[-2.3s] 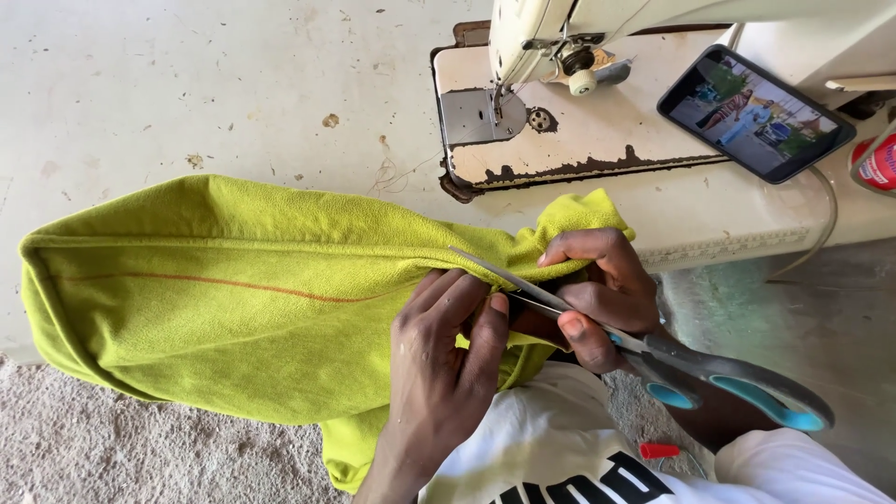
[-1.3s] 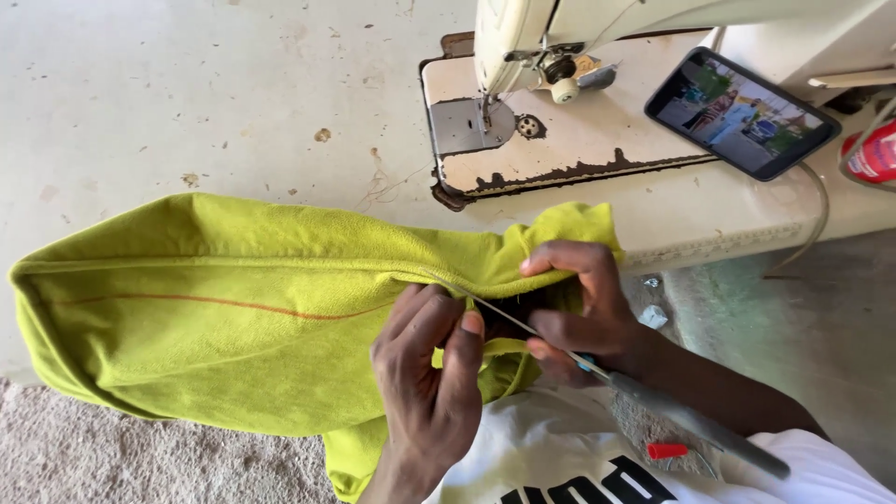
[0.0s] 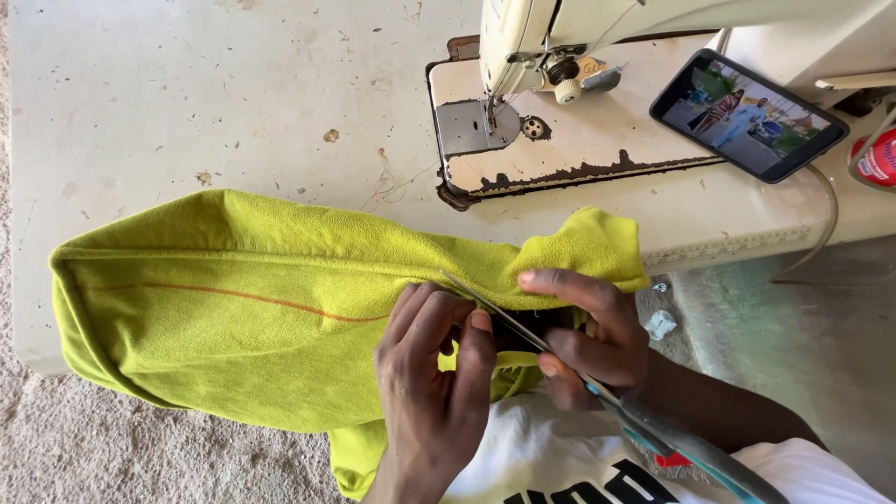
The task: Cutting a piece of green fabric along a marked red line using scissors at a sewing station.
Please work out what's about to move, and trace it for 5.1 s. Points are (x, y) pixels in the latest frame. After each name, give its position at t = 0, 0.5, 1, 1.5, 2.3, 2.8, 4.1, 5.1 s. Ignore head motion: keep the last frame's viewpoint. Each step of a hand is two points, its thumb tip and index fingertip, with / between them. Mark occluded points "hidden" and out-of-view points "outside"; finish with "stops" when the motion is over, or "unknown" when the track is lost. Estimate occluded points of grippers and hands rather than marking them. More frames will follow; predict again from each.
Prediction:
lime green fleece garment: (333, 305) (322, 306) (332, 306) (344, 308) (333, 309) (340, 310) (345, 314) (355, 321)
grey and teal scissors: (602, 392) (591, 377) (614, 374) (596, 384) (588, 388) (640, 348) (582, 383) (618, 356)
left hand: (476, 313)/(475, 350) (477, 324)/(472, 361) (519, 327)/(468, 341) (480, 310)/(471, 349) (448, 311)/(457, 347) (491, 329)/(469, 349) (474, 327)/(474, 356) (483, 350)/(475, 379)
right hand: (553, 355)/(568, 352) (524, 329)/(538, 334) (557, 345)/(553, 331) (539, 342)/(542, 337) (539, 350)/(549, 354) (591, 317)/(572, 308) (533, 353)/(550, 345) (549, 330)/(555, 338)

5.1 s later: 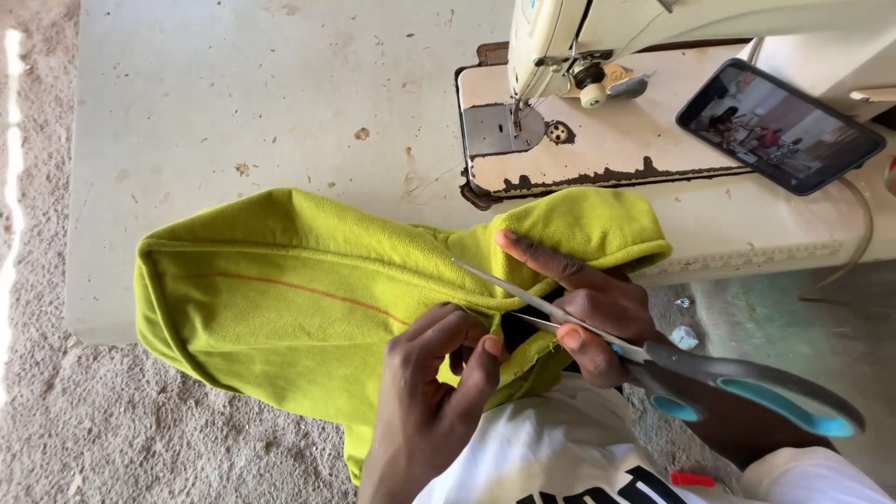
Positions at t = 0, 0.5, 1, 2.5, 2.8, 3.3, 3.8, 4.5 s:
grey and teal scissors: (633, 353) (615, 374) (579, 385) (592, 369) (613, 356) (601, 336) (579, 383) (575, 366)
left hand: (499, 338)/(490, 368) (494, 319)/(477, 354) (482, 318)/(475, 360) (486, 330)/(490, 372) (486, 325)/(454, 380) (485, 294)/(474, 317) (483, 321)/(477, 336) (478, 328)/(476, 345)
right hand: (565, 323)/(570, 334) (558, 336)/(567, 340) (531, 348)/(523, 339) (539, 342)/(559, 343) (555, 335)/(549, 342) (544, 304)/(556, 315) (529, 343)/(545, 344) (526, 342)/(523, 329)

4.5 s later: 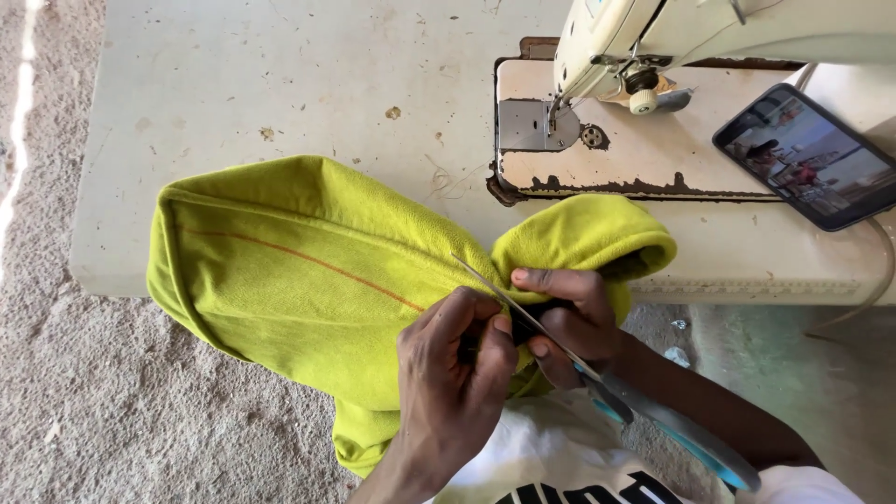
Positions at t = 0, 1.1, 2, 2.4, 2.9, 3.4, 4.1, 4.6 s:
lime green fleece garment: (389, 291) (380, 270) (395, 290) (395, 289) (391, 292) (405, 275) (429, 271) (410, 271)
grey and teal scissors: (588, 372) (572, 340) (583, 379) (589, 387) (595, 394) (634, 368) (609, 409) (575, 380)
left hand: (499, 323)/(493, 340) (484, 299)/(468, 319) (497, 307)/(491, 341) (496, 304)/(487, 343) (479, 300)/(482, 335) (521, 338)/(494, 357) (515, 302)/(514, 317) (513, 314)/(509, 327)
right hand: (542, 343)/(537, 329) (527, 296)/(538, 307) (543, 347)/(559, 340) (543, 349)/(564, 345) (551, 366)/(566, 359) (578, 337)/(581, 343) (573, 349)/(583, 364) (541, 338)/(557, 340)

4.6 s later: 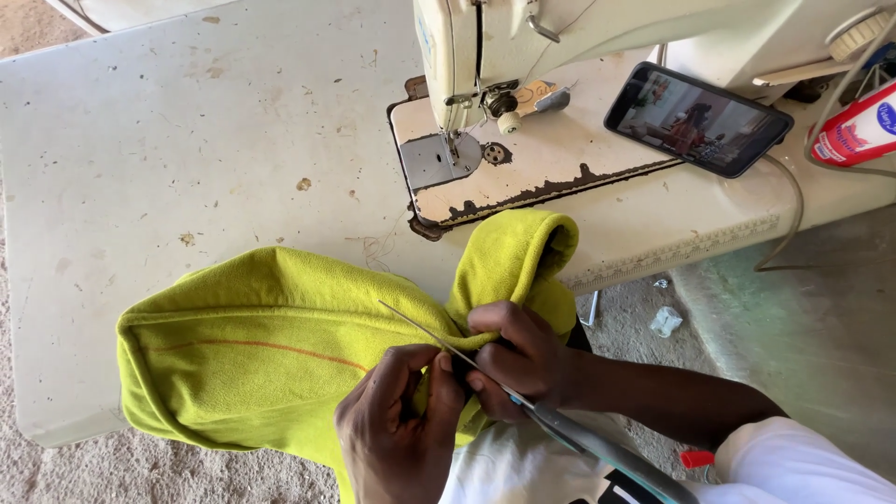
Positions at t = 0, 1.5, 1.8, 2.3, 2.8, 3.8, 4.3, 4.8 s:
lime green fleece garment: (336, 347) (335, 339) (339, 332) (345, 338) (337, 340) (329, 330) stops
grey and teal scissors: (524, 403) (536, 386) (528, 392) (520, 419) (505, 411) (498, 384) (500, 381) (506, 388)
left hand: (445, 359)/(446, 372) (456, 361)/(430, 365) (436, 346)/(432, 359) (433, 350)/(432, 354) (432, 349)/(433, 350) (435, 341)/(425, 342) (429, 344)/(427, 346) (418, 347)/(419, 360)
right hand: (480, 373)/(501, 366) (490, 361)/(512, 358) (478, 366)/(499, 364) (466, 378)/(494, 379) (456, 374)/(481, 370) (455, 357)/(477, 354) (454, 356)/(480, 354) (458, 358)/(483, 359)

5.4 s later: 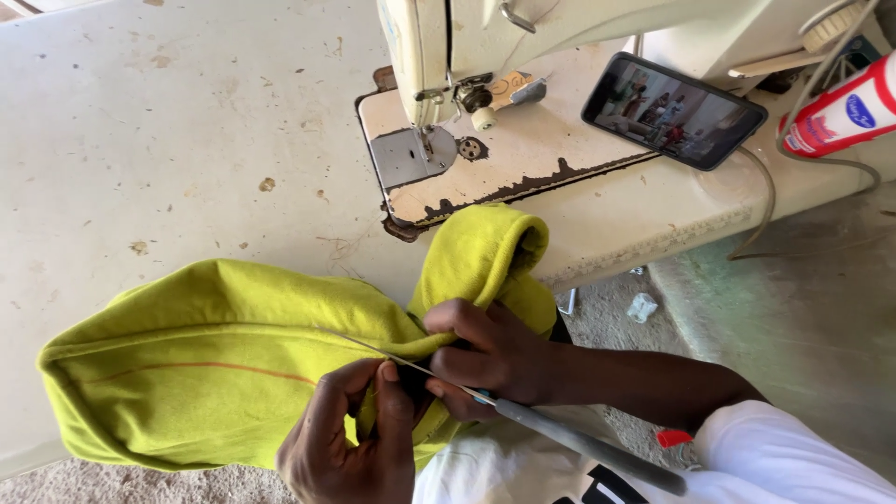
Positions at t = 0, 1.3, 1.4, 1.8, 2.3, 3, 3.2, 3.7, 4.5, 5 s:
grey and teal scissors: (487, 399) (517, 409) (518, 415) (511, 377) (521, 378) (480, 418) (480, 418) (481, 398) stops
left hand: (385, 364)/(386, 371) (397, 376)/(402, 381) (390, 375)/(395, 387) (394, 377)/(398, 380) (413, 344)/(401, 367) (403, 352)/(398, 360) (405, 364)/(399, 365) (425, 361)/(420, 371) (423, 366)/(414, 359) (424, 368)/(413, 362)
right hand: (432, 376)/(458, 371) (454, 390)/(480, 378) (457, 393)/(486, 382) (447, 368)/(478, 366) (463, 352)/(488, 351) (431, 376)/(459, 383) (430, 377)/(457, 389) (444, 359)/(465, 366) stops

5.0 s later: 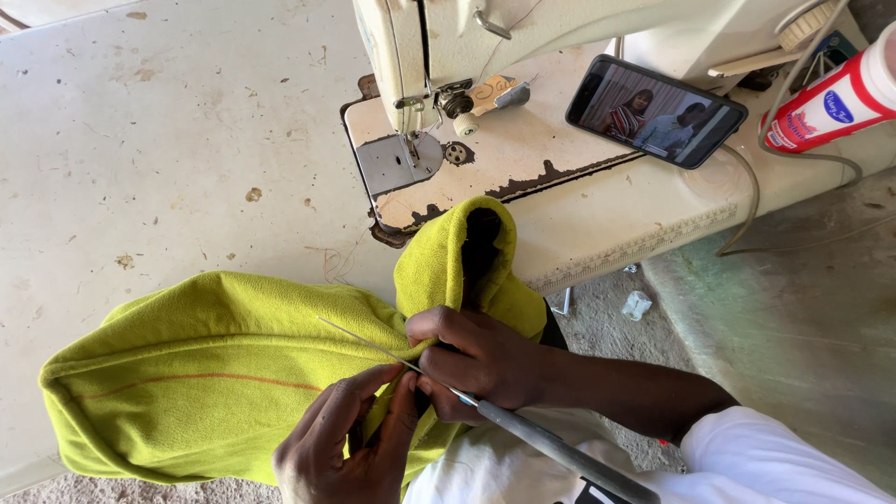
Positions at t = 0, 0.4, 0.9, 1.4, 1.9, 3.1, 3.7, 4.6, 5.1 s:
lime green fleece garment: (287, 372) (286, 373) (286, 373) (280, 374) (279, 391) (265, 380) (278, 394) (275, 387) (263, 385)
grey and teal scissors: (472, 400) (470, 400) (470, 401) (478, 408) (494, 404) (474, 396) (487, 397) (487, 423) (472, 405)
left hand: (410, 376)/(398, 371) (409, 374)/(400, 370) (408, 374)/(396, 371) (395, 380)/(398, 385) (392, 390)/(397, 392) (368, 388)/(374, 394) (388, 393)/(391, 383) (378, 401)/(374, 405) (349, 413)/(351, 411)
right hand: (426, 371)/(451, 372) (426, 371)/(451, 373) (427, 371)/(449, 371) (427, 387)/(441, 373) (430, 394)/(455, 379) (416, 391)/(439, 374) (430, 393)/(459, 377) (427, 405)/(447, 390) (410, 395)/(439, 379)

